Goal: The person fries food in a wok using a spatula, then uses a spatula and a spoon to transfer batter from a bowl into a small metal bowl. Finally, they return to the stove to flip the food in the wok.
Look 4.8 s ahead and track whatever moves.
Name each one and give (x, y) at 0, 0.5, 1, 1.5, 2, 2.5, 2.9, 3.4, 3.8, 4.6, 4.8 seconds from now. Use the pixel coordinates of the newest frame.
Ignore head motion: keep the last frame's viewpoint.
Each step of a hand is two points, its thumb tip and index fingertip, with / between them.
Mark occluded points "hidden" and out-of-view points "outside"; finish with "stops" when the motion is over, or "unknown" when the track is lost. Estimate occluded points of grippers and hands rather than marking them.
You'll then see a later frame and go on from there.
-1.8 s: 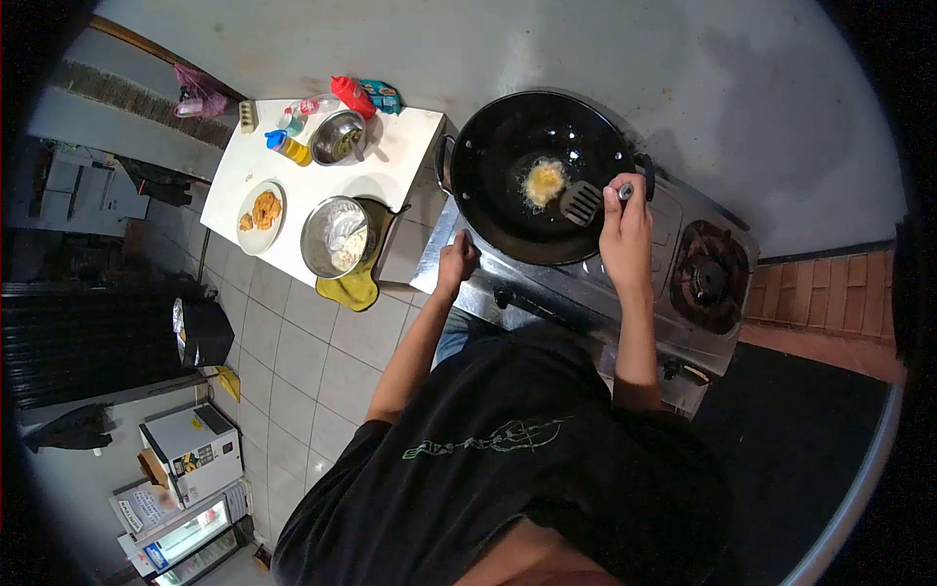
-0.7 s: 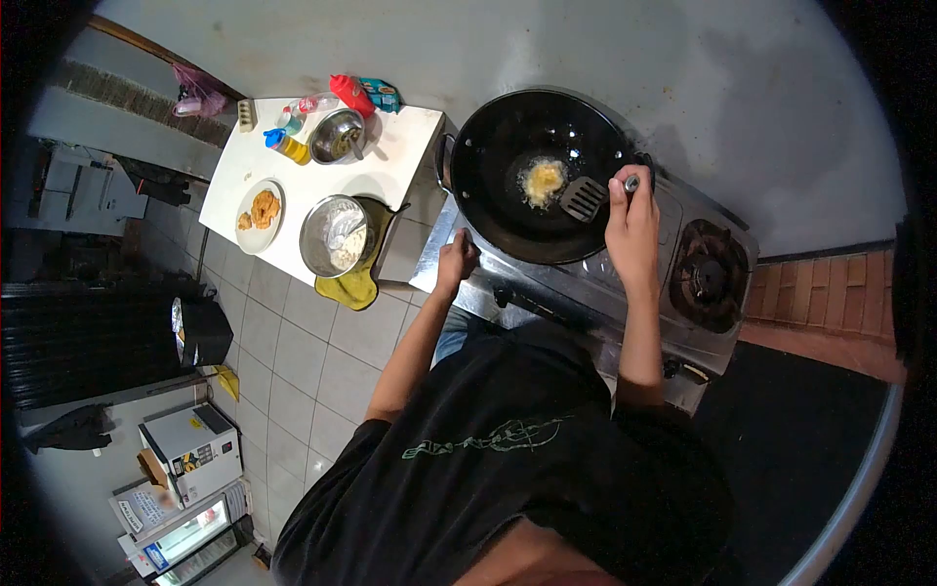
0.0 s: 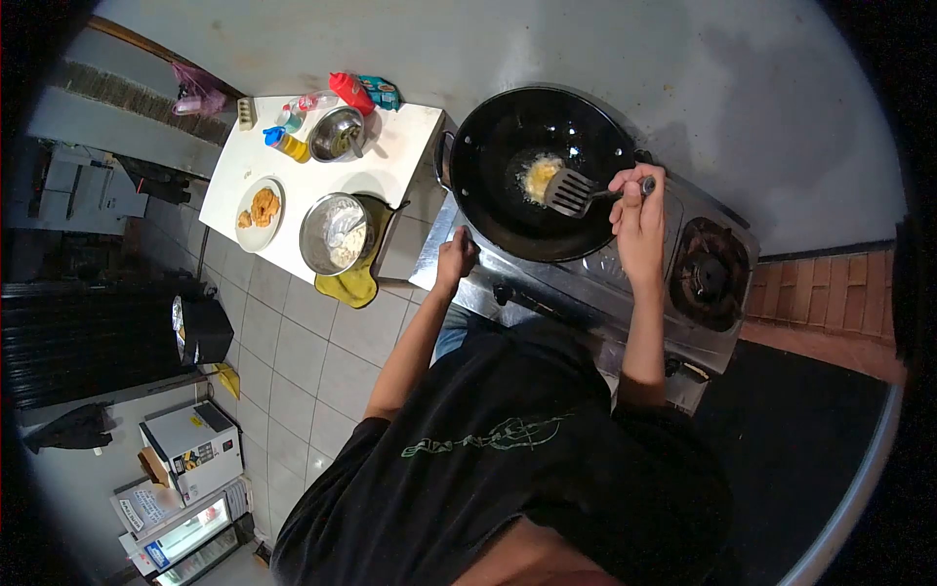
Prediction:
slotted metal spatula: (589, 193) (603, 184) (572, 184) (545, 196) (522, 156) (438, 116) (280, 127) (291, 163) (289, 168) (303, 159) (301, 158)
metal spoon: (354, 144) (354, 144) (354, 144) (354, 144) (354, 144) (354, 144) (354, 144) (350, 142) (344, 141) (317, 137) (323, 141)
left hand: (460, 222)/(466, 252) (452, 237)/(457, 259) (475, 240)/(486, 264) (547, 226)/(564, 239) (522, 198)/(526, 209) (407, 162)/(394, 144) (274, 163)/(272, 167) (284, 192)/(282, 194) (286, 190)/(290, 196) (301, 181)/(306, 190) (300, 181)/(306, 189)
right hand: (632, 175)/(628, 177) (625, 214)/(627, 211) (581, 240)/(587, 232) (532, 279)/(535, 263) (601, 257)/(627, 224) (445, 214)/(453, 192) (329, 157)/(327, 149) (352, 147)/(364, 143) (346, 147)/(344, 150) (325, 148)/(327, 145) (331, 151)/(332, 147)

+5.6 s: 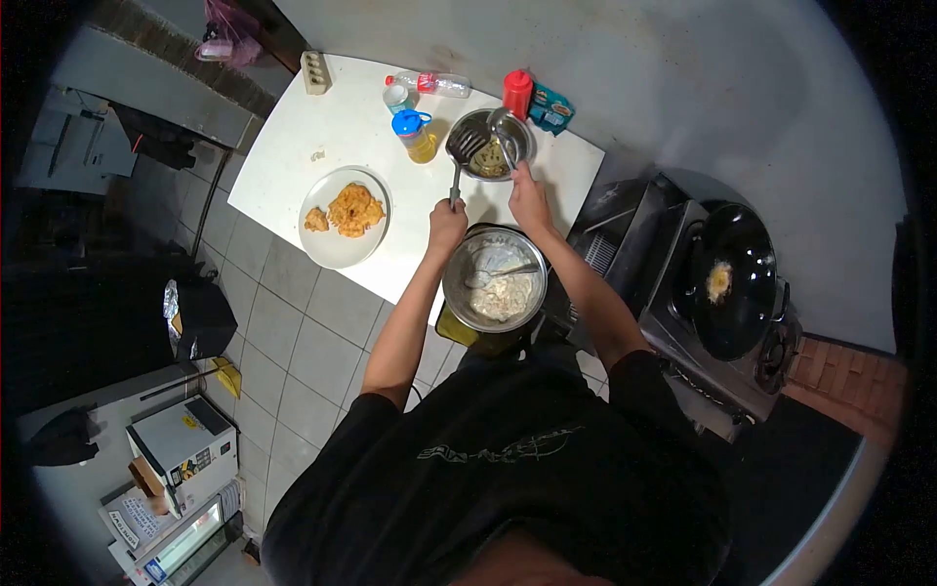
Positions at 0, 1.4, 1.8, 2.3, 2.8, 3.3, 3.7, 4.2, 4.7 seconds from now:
slotted metal spatula: (458, 161) (464, 175) (463, 175) (456, 176) (456, 181) (455, 191) (458, 189) (444, 166) (449, 167)
metal spoon: (507, 149) (524, 160) (506, 169) (507, 161) (504, 165) (509, 164) (517, 162) stops
left hand: (458, 197)/(459, 206) (464, 207)/(467, 216) (463, 207)/(465, 215) (458, 203)/(463, 213) (456, 208)/(461, 215) (452, 214)/(455, 225) (456, 214)/(461, 220) (444, 204)/(438, 213) (447, 211)/(441, 218)
right hand: (522, 180)/(519, 169) (535, 188)/(531, 178) (529, 194)/(525, 186) (528, 182)/(525, 172) (543, 182)/(530, 168) (545, 182)/(528, 162) (548, 183)/(535, 165) (526, 184)/(522, 178) (525, 171)/(522, 172)

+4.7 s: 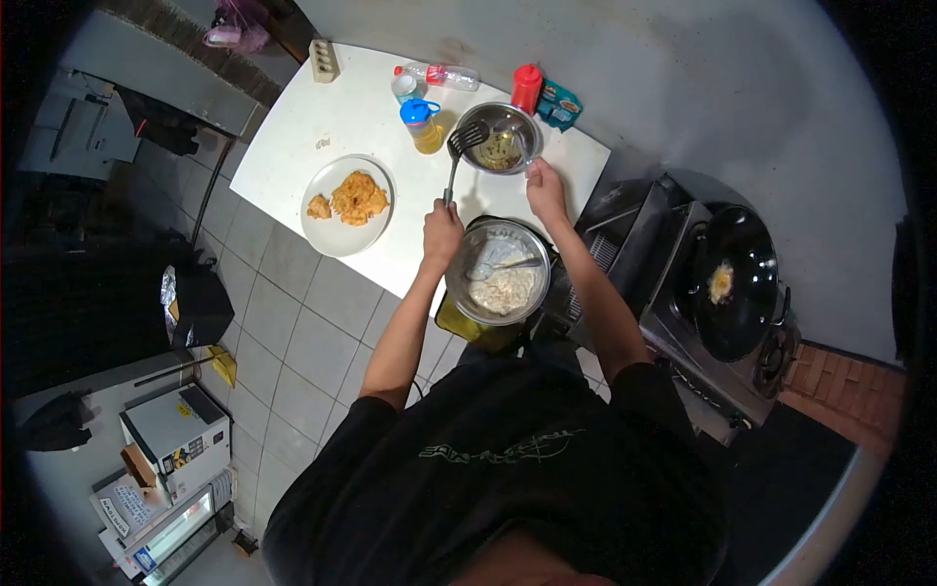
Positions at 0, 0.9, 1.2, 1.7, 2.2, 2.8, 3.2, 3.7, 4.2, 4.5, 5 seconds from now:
metal spoon: (529, 151) (525, 157) (535, 132) (525, 151) (530, 152) (531, 128) (526, 148) (533, 136) (526, 144) (534, 144) (512, 160)
left hand: (453, 200)/(446, 207) (470, 189)/(465, 196) (467, 185)/(462, 194) (469, 186)/(464, 194) (466, 185)/(461, 194) (464, 189)/(460, 199) (463, 192)/(458, 201) (452, 200)/(442, 203) (439, 200)/(433, 198) (440, 203)/(434, 200) (456, 192)/(459, 201)
right hand: (532, 163)/(530, 165) (527, 173)/(526, 184) (537, 155)/(535, 165) (531, 171)/(527, 180) (539, 163)/(535, 173) (537, 146)/(532, 153) (537, 161)/(534, 168) (547, 146)/(546, 150) (548, 158)/(544, 153) (557, 161)/(552, 154) (521, 159)/(520, 170)

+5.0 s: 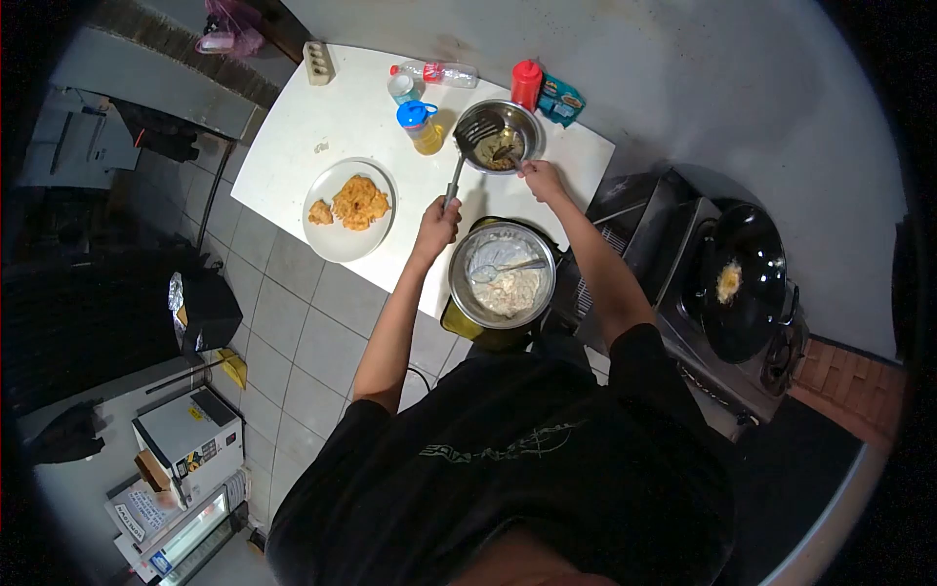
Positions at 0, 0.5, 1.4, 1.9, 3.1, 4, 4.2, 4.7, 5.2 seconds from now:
slotted metal spatula: (463, 155) (503, 168) (800, 342) (816, 345) (793, 338) (796, 329) (798, 333) (794, 332) (786, 328)
metal spoon: (514, 160) (526, 176) stops
small pale yellow fritter: (728, 281) (728, 281) (728, 281) (728, 281) (728, 281) (767, 307) (776, 318) (790, 342) (814, 371)
left hand: (457, 197)/(460, 206) (511, 199)/(520, 209) (768, 392)/(765, 377) (705, 364)/(699, 360) (681, 358)/(665, 333) (678, 367)/(660, 335) stops
right hand: (523, 159)/(522, 170) (562, 217)/(562, 204) (780, 397)/(782, 393) (827, 366)/(818, 357) (809, 327)/(809, 316) (812, 312)/(814, 307) (810, 315)/(813, 306) (805, 320)/(808, 302) (800, 328)/(801, 328)

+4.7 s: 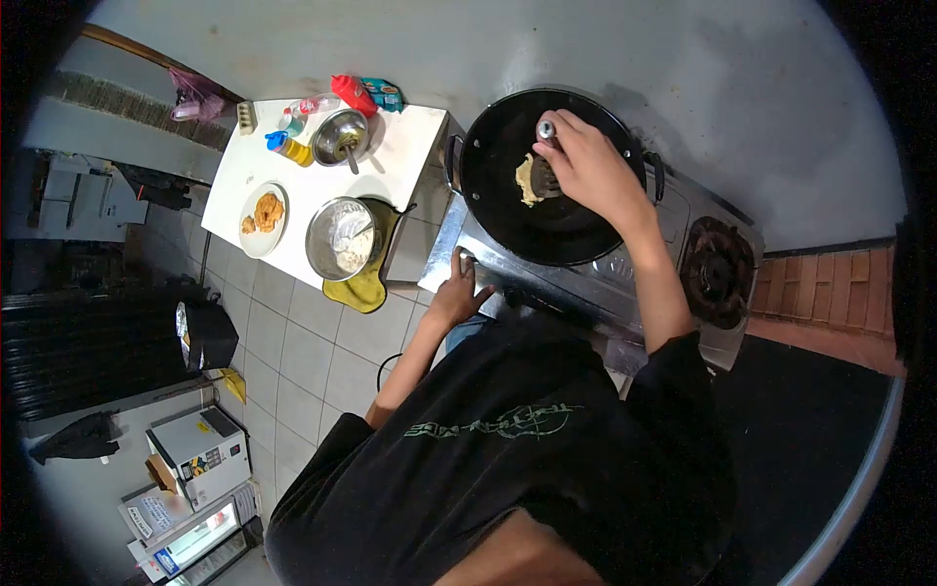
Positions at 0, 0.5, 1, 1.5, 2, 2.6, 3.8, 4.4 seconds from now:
slotted metal spatula: (545, 168) (577, 183) (560, 204) (570, 193) (563, 201) (565, 191) stops
small pale yellow fritter: (527, 179) (550, 183) stops
right hand: (544, 142)/(547, 121) (607, 175)/(618, 177) (578, 217)/(588, 215) (580, 217)/(580, 211) (570, 211)/(578, 219) (595, 179)/(591, 205) stops

